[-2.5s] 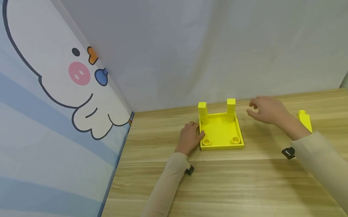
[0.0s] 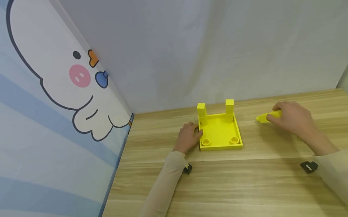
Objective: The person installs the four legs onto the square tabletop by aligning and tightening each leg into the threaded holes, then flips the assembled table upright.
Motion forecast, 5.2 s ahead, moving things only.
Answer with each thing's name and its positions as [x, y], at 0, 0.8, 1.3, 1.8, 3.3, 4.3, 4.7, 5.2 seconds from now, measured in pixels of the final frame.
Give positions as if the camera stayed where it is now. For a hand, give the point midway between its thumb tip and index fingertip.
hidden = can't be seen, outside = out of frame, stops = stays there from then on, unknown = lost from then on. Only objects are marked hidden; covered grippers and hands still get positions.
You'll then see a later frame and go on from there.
yellow square table leg: [270, 117] [253, 111] [237, 112] [220, 120] [205, 135] stops
right hand: [263, 113] [243, 109] [228, 111] [211, 118] [195, 131] [196, 130] [203, 128] [217, 127]

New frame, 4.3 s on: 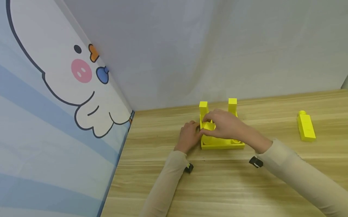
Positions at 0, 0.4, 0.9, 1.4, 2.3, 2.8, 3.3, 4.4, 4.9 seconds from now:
right hand: [199, 127] [206, 126] [220, 125] [229, 124] [233, 122] [234, 124] [234, 126] stops

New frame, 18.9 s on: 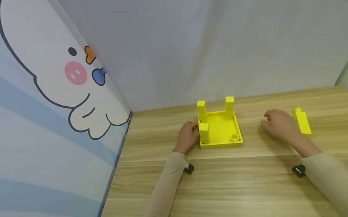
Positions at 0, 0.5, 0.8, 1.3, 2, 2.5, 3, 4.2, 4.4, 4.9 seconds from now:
yellow square table leg: [302, 122] [302, 122] [303, 122] [302, 120] [283, 114] [266, 111] [248, 118] [233, 132] [235, 129] [237, 128]
right hand: [256, 118] [282, 119] [295, 126] [296, 128] [275, 113] [258, 112] [241, 117] [228, 127] [228, 126] [233, 123]

